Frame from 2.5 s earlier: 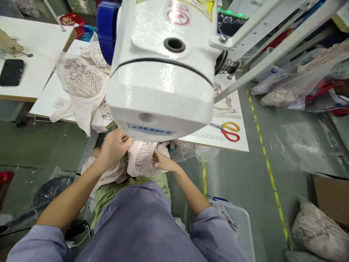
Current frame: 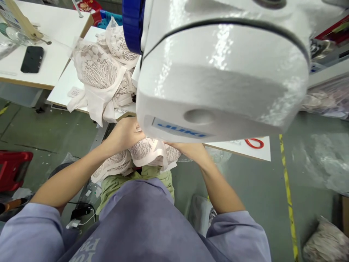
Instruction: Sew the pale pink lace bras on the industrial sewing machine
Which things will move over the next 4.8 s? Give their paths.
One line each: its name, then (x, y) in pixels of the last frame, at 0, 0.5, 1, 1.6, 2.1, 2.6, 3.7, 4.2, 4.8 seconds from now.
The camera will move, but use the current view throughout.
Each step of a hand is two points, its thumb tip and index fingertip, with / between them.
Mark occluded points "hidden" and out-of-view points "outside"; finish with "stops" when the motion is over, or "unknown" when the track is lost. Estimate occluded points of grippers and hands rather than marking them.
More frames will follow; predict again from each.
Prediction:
pale pink lace bra: (155, 154) (153, 152) (162, 151) (153, 177) (150, 156) (148, 155) (153, 151) (152, 152) (153, 159)
pale pink lace bra: (113, 166) (113, 166) (113, 166) (113, 166) (113, 166) (113, 166) (113, 166) (110, 165) (134, 198)
right hand: (163, 141)/(166, 139) (171, 150)/(162, 148) (186, 145)/(183, 141) (158, 161)/(157, 166) (160, 141)/(160, 138) (163, 142)/(170, 151) (193, 155)/(194, 160) (151, 161)/(157, 148) (140, 195)/(151, 195)

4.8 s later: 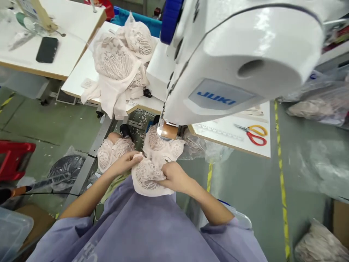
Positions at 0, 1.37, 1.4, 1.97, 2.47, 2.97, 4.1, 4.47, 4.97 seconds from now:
pale pink lace bra: (149, 177) (173, 139) (173, 139) (168, 140) (172, 145) (172, 153) (174, 136) stops
left hand: (143, 158)/(143, 161) (158, 124)/(154, 127) (158, 124)/(153, 126) (154, 122)/(152, 124) (155, 123)/(152, 126) (189, 212)/(198, 189) unknown
right hand: (151, 180)/(161, 180) (176, 129)/(173, 135) (176, 129)/(173, 134) (177, 142)/(166, 129) (181, 156)/(174, 158) (178, 197)/(175, 198) (175, 130)/(173, 127) (175, 128)/(173, 127) (178, 130)/(176, 122)

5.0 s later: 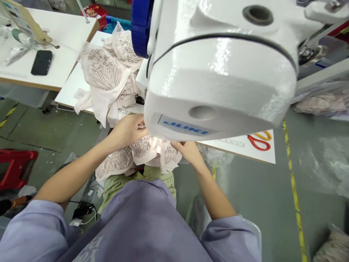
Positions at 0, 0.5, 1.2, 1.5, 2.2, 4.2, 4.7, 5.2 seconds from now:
pale pink lace bra: (156, 151) (160, 153) (164, 185) (154, 161) (153, 157) (159, 154) (162, 155) hidden
pale pink lace bra: (115, 163) (115, 163) (115, 163) (115, 163) (115, 163) (115, 163) (144, 182) (179, 205)
left hand: (148, 129)/(137, 129) (147, 131)/(142, 132) (167, 182)/(165, 168) (150, 139)/(146, 142) unknown
right hand: (170, 141)/(169, 131) (175, 154)/(172, 148) (159, 173)/(153, 179) (162, 145)/(173, 157) (164, 141)/(165, 145) (145, 162)/(152, 141) unknown

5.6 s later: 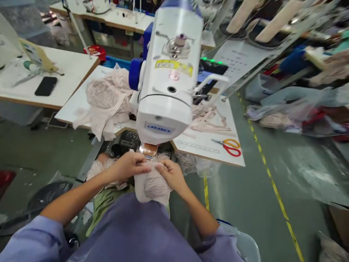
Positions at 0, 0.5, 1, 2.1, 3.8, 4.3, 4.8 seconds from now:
pale pink lace bra: (153, 183) (152, 162) (150, 164) (160, 169) (149, 158) (147, 158) (151, 160)
left hand: (150, 166)/(138, 169) (142, 145)/(137, 147) (140, 145)/(134, 146) (165, 210)/(176, 187) (142, 138)/(136, 138) (141, 135)/(132, 135) (141, 138)/(136, 139)
right hand: (156, 165)/(156, 168) (157, 147)/(158, 153) (159, 154)/(154, 149) (165, 201)/(161, 201) (155, 148)/(156, 150) (158, 149)/(158, 145) (165, 160)/(161, 158)

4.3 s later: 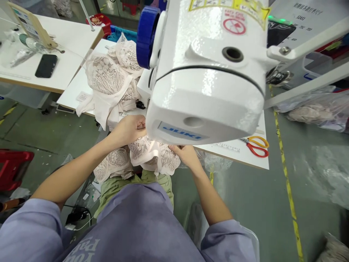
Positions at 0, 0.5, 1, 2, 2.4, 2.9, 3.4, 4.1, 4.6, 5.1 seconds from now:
pale pink lace bra: (154, 155) (158, 156) (152, 165) (154, 157) (154, 155) (156, 156) (158, 158) (153, 159) stops
pale pink lace bra: (113, 165) (113, 165) (113, 165) (113, 165) (113, 165) (113, 165) (113, 165) (104, 170) (93, 176) (119, 214)
scissors with red and yellow handles: (254, 144) (254, 144) (254, 144) (254, 144) (254, 144) (254, 144) (254, 144) (227, 134) (214, 139) (214, 139)
left hand: (148, 129)/(137, 129) (147, 132)/(142, 133) (170, 195)/(181, 180) (145, 135)/(144, 136) (141, 135)/(138, 128) (155, 179)/(144, 156) (131, 157)/(137, 147) (118, 164)/(119, 159) (106, 177)/(103, 187) (136, 177)/(137, 181)
right hand: (168, 145)/(167, 139) (174, 156)/(169, 152) (170, 176)/(169, 181) (161, 144)/(162, 145) (165, 146)/(174, 156) (171, 153)/(176, 163) (196, 161)/(199, 169) (224, 134)/(232, 131) (139, 184)/(138, 170) (144, 199)/(156, 201)

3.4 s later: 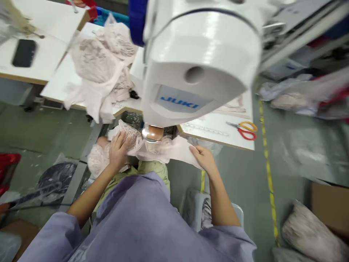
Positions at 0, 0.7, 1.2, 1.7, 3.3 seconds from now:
pale pink lace bra: (100, 159) (96, 164) (85, 170) (109, 199) (151, 131)
scissors with red and yellow handles: (243, 129) (215, 121) (207, 120) stops
left hand: (126, 149)/(131, 139) (113, 158)/(114, 154) (101, 172)/(99, 181) (132, 166)/(133, 171) unknown
right hand: (189, 147)/(192, 154) (213, 121)/(220, 118) (136, 173)/(134, 160) (142, 186)/(153, 187) (161, 140)/(156, 134)

